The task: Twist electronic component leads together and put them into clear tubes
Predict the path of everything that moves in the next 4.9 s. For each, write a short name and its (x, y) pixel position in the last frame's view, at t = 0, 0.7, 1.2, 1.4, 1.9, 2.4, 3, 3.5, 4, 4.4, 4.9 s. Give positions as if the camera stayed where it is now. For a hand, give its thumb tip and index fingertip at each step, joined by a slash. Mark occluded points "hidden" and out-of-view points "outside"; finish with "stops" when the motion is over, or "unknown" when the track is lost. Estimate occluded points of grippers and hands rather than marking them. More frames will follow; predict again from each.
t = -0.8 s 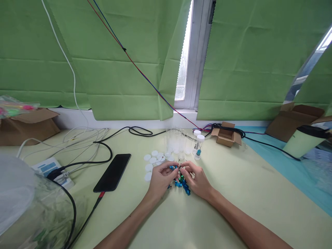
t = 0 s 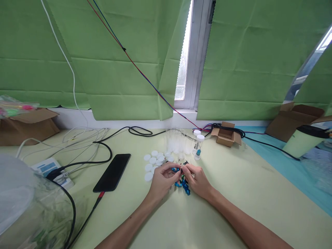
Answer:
right hand: (183, 166)/(186, 178) (182, 169)/(180, 171) (182, 167)/(183, 178) (183, 166)/(184, 179) (182, 168)/(179, 170) (182, 167)/(182, 177) (182, 168)/(179, 171) (183, 167)/(184, 177) (183, 166)/(185, 178) (181, 169)/(179, 173) (183, 166)/(184, 180)

